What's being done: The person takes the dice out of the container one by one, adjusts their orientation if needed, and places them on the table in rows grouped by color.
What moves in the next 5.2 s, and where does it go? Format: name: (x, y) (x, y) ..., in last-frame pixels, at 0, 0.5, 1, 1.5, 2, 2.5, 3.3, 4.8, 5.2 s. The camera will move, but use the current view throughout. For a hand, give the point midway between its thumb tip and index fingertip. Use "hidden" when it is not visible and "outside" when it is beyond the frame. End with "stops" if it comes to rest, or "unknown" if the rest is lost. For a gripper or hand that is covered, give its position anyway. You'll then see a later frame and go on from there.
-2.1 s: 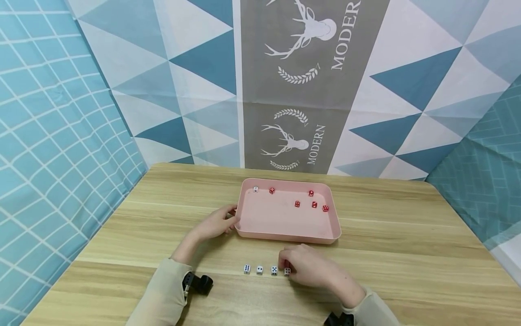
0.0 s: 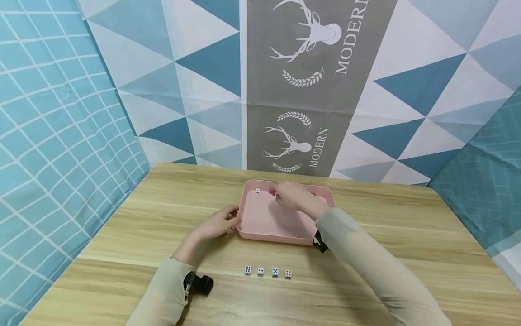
white die: (257, 190) (257, 190) (257, 190) (260, 195) (266, 201) hidden hidden (305, 238) (304, 245)
right hand: (270, 195) (262, 194) (257, 196) (256, 199) (262, 204) (271, 205) (283, 210) (302, 239) (300, 248)

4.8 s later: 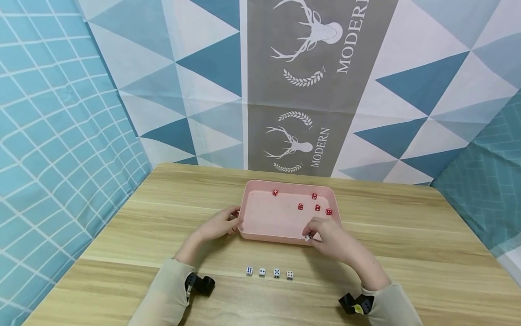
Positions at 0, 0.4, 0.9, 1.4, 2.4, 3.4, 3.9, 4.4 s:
white die: (307, 238) (306, 246) (302, 262) (302, 271) (302, 274) stops
right hand: (303, 240) (302, 249) (297, 266) (298, 275) (297, 274) (317, 212) (318, 208) (317, 207)

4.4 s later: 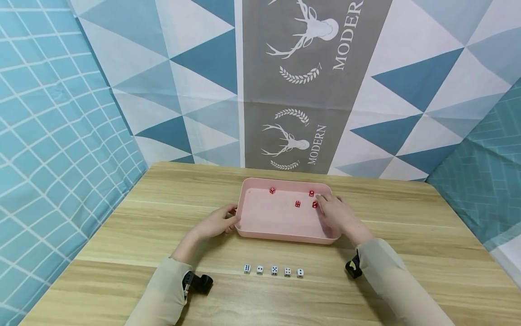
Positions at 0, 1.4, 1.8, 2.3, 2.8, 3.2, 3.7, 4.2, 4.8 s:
red die: hidden hidden hidden (316, 220) (299, 228) (284, 239) (267, 255) (252, 274) (243, 289)
right hand: (314, 204) (316, 209) (322, 216) (309, 224) (291, 232) (276, 243) (258, 260) (244, 279) (236, 296)

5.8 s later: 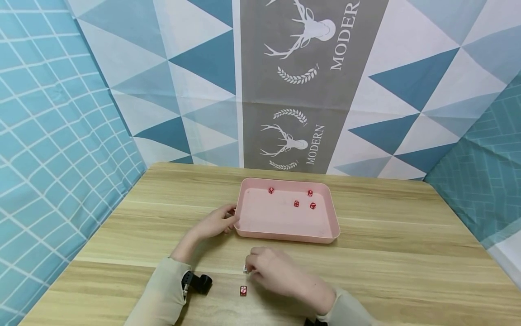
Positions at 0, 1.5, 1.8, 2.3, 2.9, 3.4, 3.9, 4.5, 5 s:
red die: (313, 206) (313, 206) (313, 206) (312, 209) (314, 214) (309, 218) (303, 224) (298, 230) (279, 250)
right hand: (246, 277) (302, 211) (306, 208) (306, 210) (310, 216) (304, 220) (297, 227) (291, 233) (270, 255)

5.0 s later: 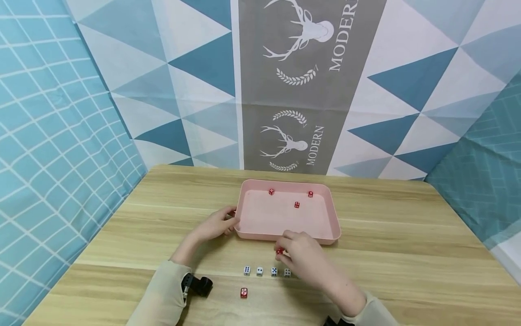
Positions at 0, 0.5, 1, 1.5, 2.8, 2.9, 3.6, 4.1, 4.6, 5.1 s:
red die: (279, 251) (267, 270) (258, 281) (256, 285) stops
red die: (296, 205) (296, 205) (296, 205) (296, 205) hidden hidden (296, 207) (300, 210) (301, 214) (303, 216)
right hand: (271, 257) (259, 279) (249, 291) (248, 293) (287, 219) (289, 216) (291, 209) (294, 214) (295, 217) (297, 220)

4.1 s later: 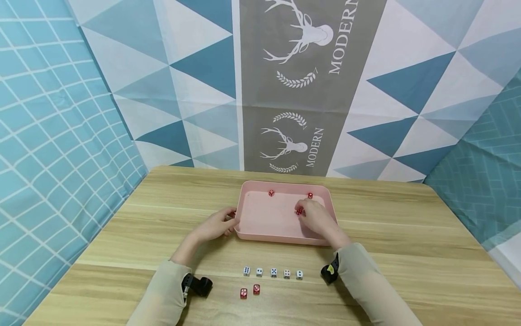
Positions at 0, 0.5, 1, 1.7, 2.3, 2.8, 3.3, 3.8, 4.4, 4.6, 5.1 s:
red die: (300, 211) (301, 215) (303, 217) (298, 227) (288, 243) (280, 263) (274, 278) (273, 285) stops
right hand: (294, 215) (295, 218) (297, 221) (290, 230) (281, 246) (273, 270) (269, 286) (269, 291) (269, 287) (274, 271) (298, 226)

